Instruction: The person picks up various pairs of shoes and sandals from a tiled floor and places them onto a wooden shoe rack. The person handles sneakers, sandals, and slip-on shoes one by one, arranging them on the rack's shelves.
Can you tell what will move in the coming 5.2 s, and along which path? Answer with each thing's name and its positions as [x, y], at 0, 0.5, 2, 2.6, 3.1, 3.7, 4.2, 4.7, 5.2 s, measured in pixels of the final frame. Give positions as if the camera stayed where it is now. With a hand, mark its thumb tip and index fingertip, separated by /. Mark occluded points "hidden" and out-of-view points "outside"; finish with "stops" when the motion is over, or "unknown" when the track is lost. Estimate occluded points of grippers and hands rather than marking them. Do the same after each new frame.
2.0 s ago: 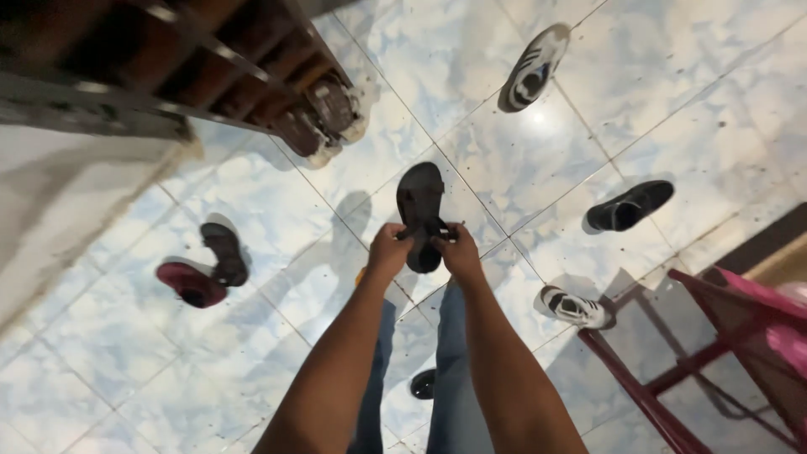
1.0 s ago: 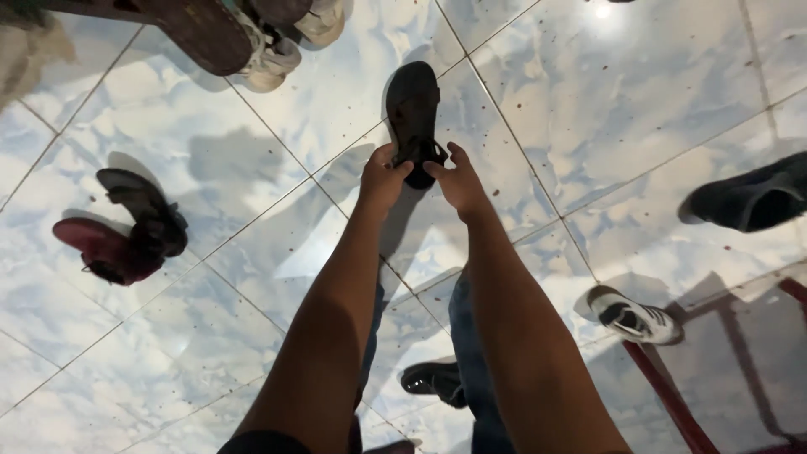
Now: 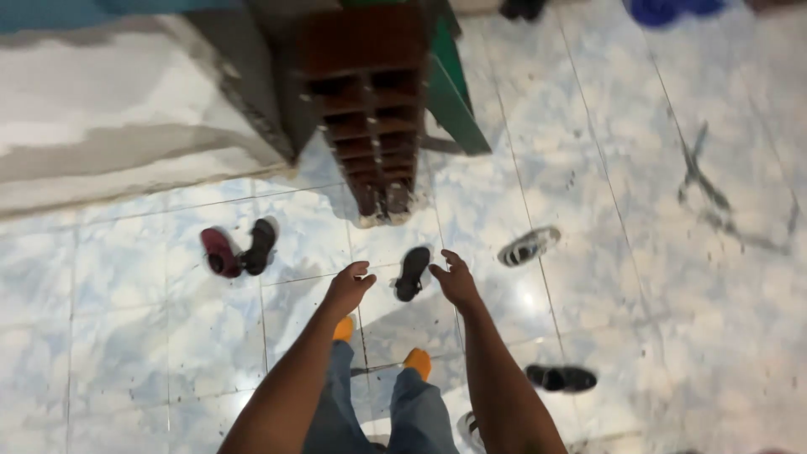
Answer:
black strap sandal: [260, 246] [260, 246] [260, 246] [260, 246] [259, 244] [238, 243] [210, 242] [289, 291] [414, 305]
left hand: [376, 278]/[368, 265] [274, 319]/[265, 306] [172, 279]/[174, 274] [229, 260]/[226, 253] [246, 260]/[242, 254] [226, 257]/[228, 256] [178, 265]/[183, 250] [250, 323]/[260, 301] [388, 331]/[388, 309]
right hand: [430, 265]/[442, 252] [359, 276]/[374, 251] [232, 253]/[251, 241] [255, 263]/[269, 257] [251, 264]/[268, 257] [237, 260]/[246, 254] [208, 267]/[226, 256] [281, 324]/[301, 313] [405, 340]/[424, 329]

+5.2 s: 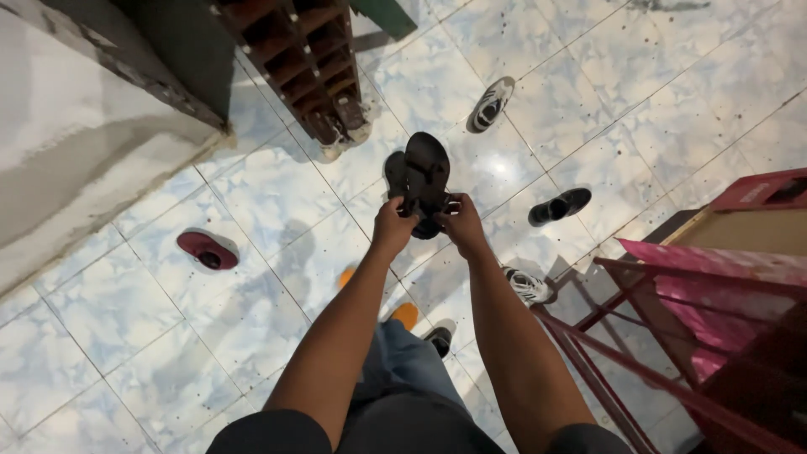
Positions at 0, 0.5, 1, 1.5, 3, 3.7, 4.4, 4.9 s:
black strap sandal: [396, 174] [396, 174] [396, 174] [398, 173] [323, 119] [317, 110] [313, 105] [313, 105]
black strap sandal: [427, 183] [441, 149] [438, 156] [422, 150] [350, 93] [341, 90] stops
left hand: [418, 214]/[406, 198] [431, 178]/[418, 171] [408, 181]/[396, 179] [403, 188]/[388, 187] [323, 131]/[320, 137] [307, 110]/[297, 107] [335, 119]/[320, 117] [382, 103]/[368, 102]
right hand: [436, 215]/[447, 199] [452, 178]/[459, 166] [452, 178]/[455, 167] [434, 168]/[438, 157] [369, 99]/[363, 87] [350, 85]/[347, 74] [377, 94]/[382, 74] [436, 67]/[434, 46]

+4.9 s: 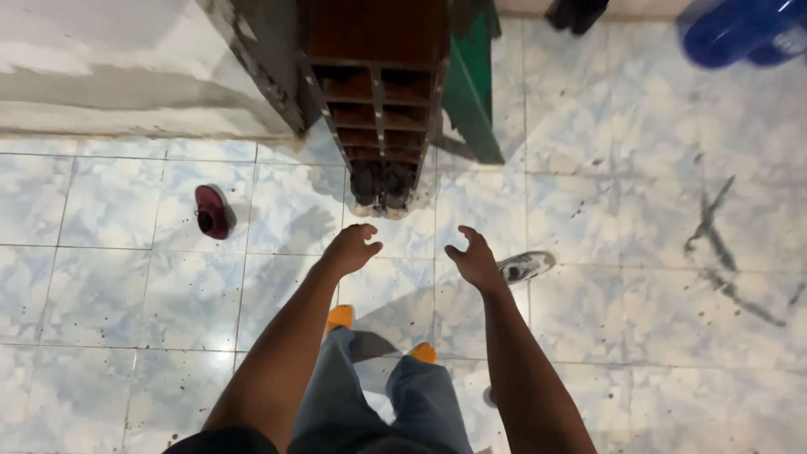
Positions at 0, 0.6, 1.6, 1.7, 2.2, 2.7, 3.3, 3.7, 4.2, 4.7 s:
maroon canvas shoe: [212, 212] [212, 212] [212, 212] [212, 212] [212, 212] [212, 212] [212, 212] [210, 212] [141, 209] [42, 190]
left hand: [381, 247]/[376, 234] [315, 309]/[308, 291] outside outside outside [88, 238]/[91, 238] [185, 225]/[183, 223] [200, 230]/[203, 230] [125, 224]/[131, 229] outside/[15, 216]
right hand: [445, 250]/[461, 229] [407, 283]/[418, 247] [65, 255]/[80, 220] [51, 250]/[66, 217] [89, 205]/[98, 186] [140, 198]/[154, 185] [201, 220]/[217, 210] [207, 225]/[214, 223] [144, 221]/[151, 221] [36, 212]/[45, 203]

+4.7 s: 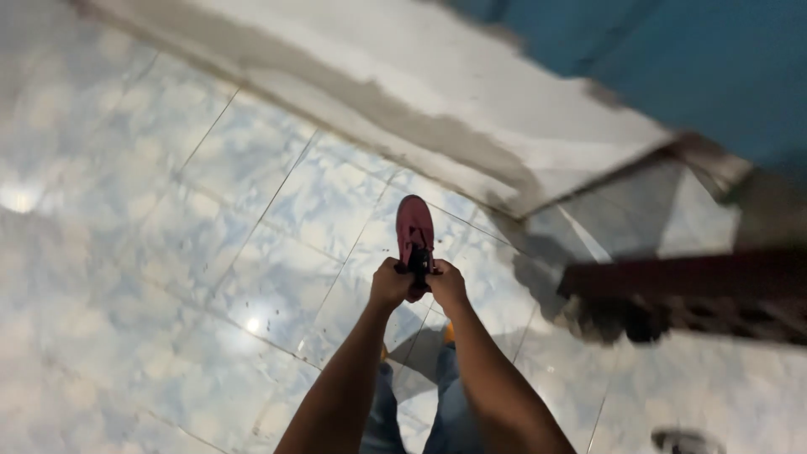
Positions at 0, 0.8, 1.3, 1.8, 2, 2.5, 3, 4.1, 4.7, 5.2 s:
maroon canvas shoe: [415, 243] [634, 386] outside outside outside outside outside outside stops
left hand: [407, 275]/[401, 269] [619, 422]/[606, 395] outside outside outside outside outside outside outside outside
right hand: [426, 276]/[425, 264] [629, 433]/[624, 414] outside outside outside outside outside outside outside outside

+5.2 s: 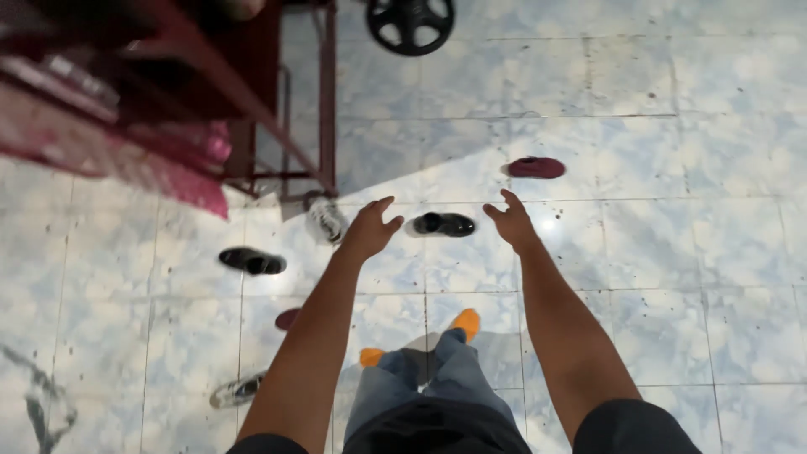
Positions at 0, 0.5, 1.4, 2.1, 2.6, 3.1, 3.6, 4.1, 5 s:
maroon canvas shoe: [536, 168] [536, 168] [536, 168] [536, 168] [544, 173] [563, 149] [613, 81] [590, 57] [378, 285]
left hand: [402, 217]/[392, 198] [571, 155]/[556, 139] [592, 90]/[584, 87] [554, 130]/[547, 129] [540, 165]/[539, 155] [564, 141]/[561, 137] [623, 83]/[615, 77] [627, 56]/[600, 46] [413, 308]/[398, 312]
right hand: [483, 206]/[503, 192] [634, 185]/[649, 182] [633, 109]/[640, 123] [573, 147]/[578, 159] [555, 155]/[560, 170] [577, 135]/[581, 150] [641, 52]/[632, 74] [627, 50]/[620, 52] [412, 301]/[395, 281]

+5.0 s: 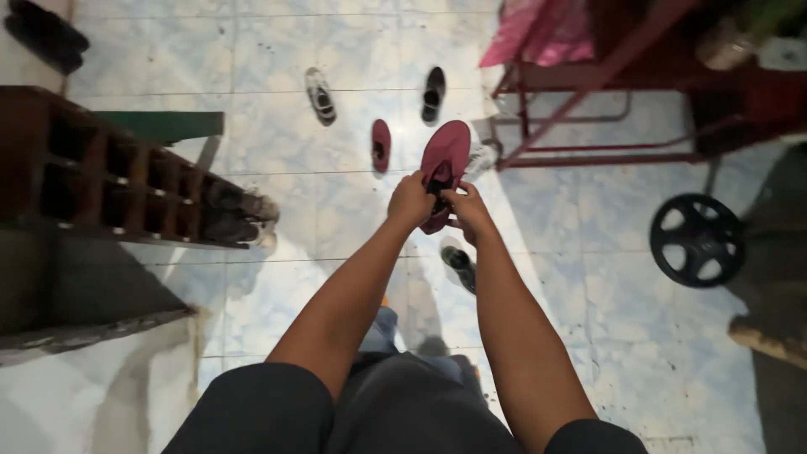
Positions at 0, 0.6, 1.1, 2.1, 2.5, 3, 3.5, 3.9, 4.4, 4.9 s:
maroon canvas shoe: [381, 145] [381, 145] [381, 145] [382, 140] [380, 117] [358, 81] [296, 102] [255, 154] [223, 172] [208, 176]
maroon canvas shoe: [443, 173] [328, 108] [338, 101] [344, 135] [333, 119] [316, 107] [280, 161] [248, 215] [219, 223] [204, 219]
left hand: [431, 194]/[425, 183] [323, 121]/[320, 119] [336, 111]/[333, 114] [341, 142]/[339, 143] [331, 124]/[330, 126] [318, 113]/[315, 116] [290, 166]/[286, 171] [264, 213]/[257, 222] [234, 223]/[224, 234] [215, 222]/[203, 227]
right hand: [438, 192]/[451, 183] [374, 106]/[395, 112] [389, 97]/[403, 104] [387, 148]/[390, 148] [388, 125]/[390, 125] [372, 84]/[374, 84] [310, 95]/[312, 95] [262, 142]/[266, 142] [228, 157]/[233, 157] [214, 160]/[211, 161]

